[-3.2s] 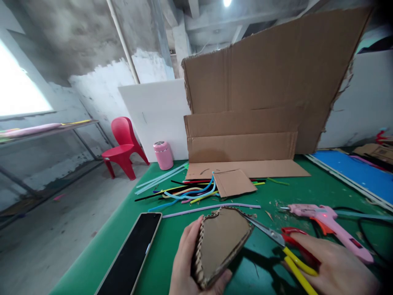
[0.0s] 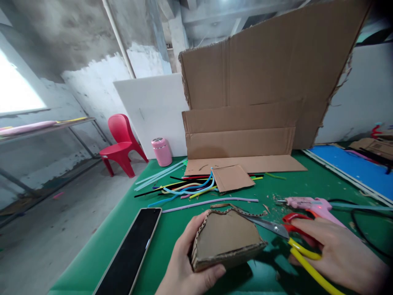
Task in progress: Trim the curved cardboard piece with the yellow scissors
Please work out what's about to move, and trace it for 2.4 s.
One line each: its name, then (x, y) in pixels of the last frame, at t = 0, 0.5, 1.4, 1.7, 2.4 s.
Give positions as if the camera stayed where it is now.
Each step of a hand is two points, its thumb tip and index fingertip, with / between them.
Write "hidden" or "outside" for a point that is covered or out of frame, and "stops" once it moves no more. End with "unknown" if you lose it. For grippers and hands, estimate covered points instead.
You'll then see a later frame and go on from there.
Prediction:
curved cardboard piece: (227, 239) (226, 238) (218, 234) (215, 225) (215, 221)
yellow and red scissors: (291, 236) (289, 233) (283, 227) (291, 220) (285, 235)
left hand: (224, 269)/(208, 217) (224, 267)/(209, 216) (219, 256)/(199, 214) (210, 240)/(193, 206) (202, 228)/(197, 201)
right hand: (289, 251)/(285, 233) (287, 246)/(285, 226) (289, 239)/(282, 222) (295, 231)/(288, 213) (293, 250)/(279, 225)

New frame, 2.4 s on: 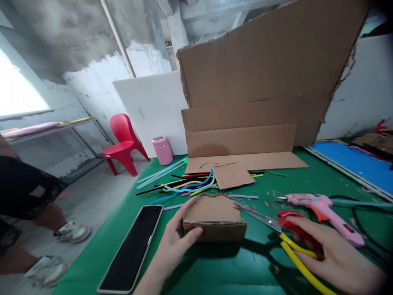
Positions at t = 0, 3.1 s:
curved cardboard piece: (214, 218) (226, 205)
left hand: (201, 224)/(197, 199) (206, 233)/(215, 241)
right hand: (291, 246)/(279, 222) (296, 252)/(286, 227)

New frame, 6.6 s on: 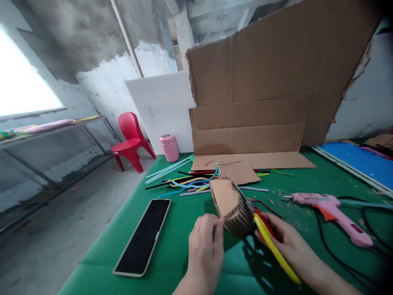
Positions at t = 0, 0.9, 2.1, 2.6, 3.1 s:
curved cardboard piece: (230, 205) (231, 201) (234, 197) (237, 204) (240, 220)
yellow and red scissors: (258, 220) (259, 216) (263, 211) (266, 211) (269, 212)
left hand: (218, 219)/(223, 230) (225, 223)/(224, 240) (230, 229)/(233, 227) (227, 210)/(217, 182) (238, 243)/(222, 198)
right hand: (254, 229)/(249, 221) (255, 225)/(249, 220) (261, 221)/(257, 219) unknown

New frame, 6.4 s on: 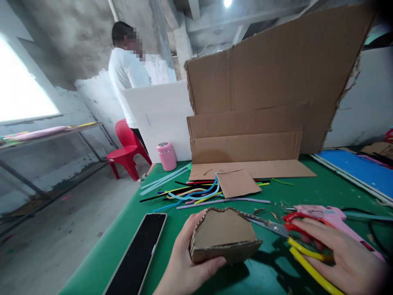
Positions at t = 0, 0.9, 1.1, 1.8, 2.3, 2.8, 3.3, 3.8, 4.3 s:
left hand: (222, 257)/(209, 215) (222, 256)/(209, 215) (222, 254)/(209, 214) (223, 263)/(210, 215) (225, 265)/(212, 217) (225, 265)/(212, 217) (220, 258)/(208, 215) (217, 250)/(207, 213) (221, 259)/(211, 216)
right hand: (301, 249)/(288, 224) (300, 246)/(287, 222) (300, 247)/(287, 221) (300, 250)/(286, 222) (298, 251)/(285, 225) (296, 251)/(283, 223) (290, 251)/(282, 227) (288, 245)/(282, 223) (290, 250)/(283, 224)

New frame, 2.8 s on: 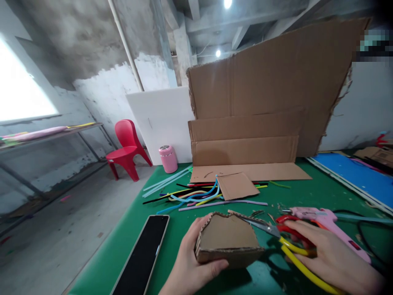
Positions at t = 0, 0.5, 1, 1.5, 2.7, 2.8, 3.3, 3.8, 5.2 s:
curved cardboard piece: (228, 239) (226, 238) (224, 236) (227, 239) (222, 247) (222, 248) (222, 247) (227, 245) (225, 246)
yellow and red scissors: (282, 237) (283, 237) (284, 234) (283, 237) (288, 261) (286, 263) (286, 264) (284, 260) hidden
left hand: (227, 263)/(214, 219) (222, 257)/(210, 217) (219, 249)/(209, 215) (223, 258)/(212, 218) (247, 239)/(251, 248) (247, 239)/(251, 248) (244, 239)/(253, 251) (204, 233)/(212, 226) (227, 282)/(212, 225)
right hand: (291, 250)/(280, 224) (285, 250)/(279, 228) (284, 245)/(278, 224) (285, 250)/(280, 225) (298, 282)/(290, 272) (300, 285)/(289, 273) (300, 288)/(282, 268) (289, 278)/(274, 249) unknown

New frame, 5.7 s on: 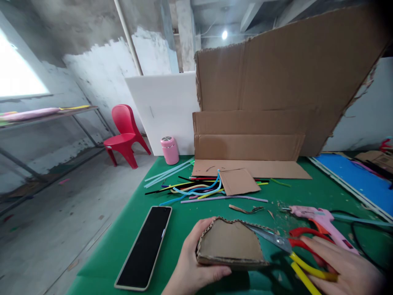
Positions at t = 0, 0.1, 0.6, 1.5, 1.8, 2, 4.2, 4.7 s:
curved cardboard piece: (230, 243) (230, 245) (233, 254) (234, 260) (234, 263) (234, 266) (233, 272) (233, 272)
yellow and red scissors: (294, 250) (294, 249) (295, 253) (300, 257) (298, 257) (299, 259) (299, 267) hidden
left hand: (230, 275)/(216, 222) (228, 273)/(216, 222) (227, 282)/(220, 227) (225, 288)/(224, 231) (221, 288)/(222, 230) (220, 292)/(223, 232) outside/(225, 238) outside/(226, 239)
right hand: (305, 265)/(292, 242) (306, 265)/(292, 240) (306, 266)/(293, 241) (309, 266)/(299, 245) (307, 270)/(293, 241) (309, 272)/(294, 242) (316, 278)/(293, 248) unknown

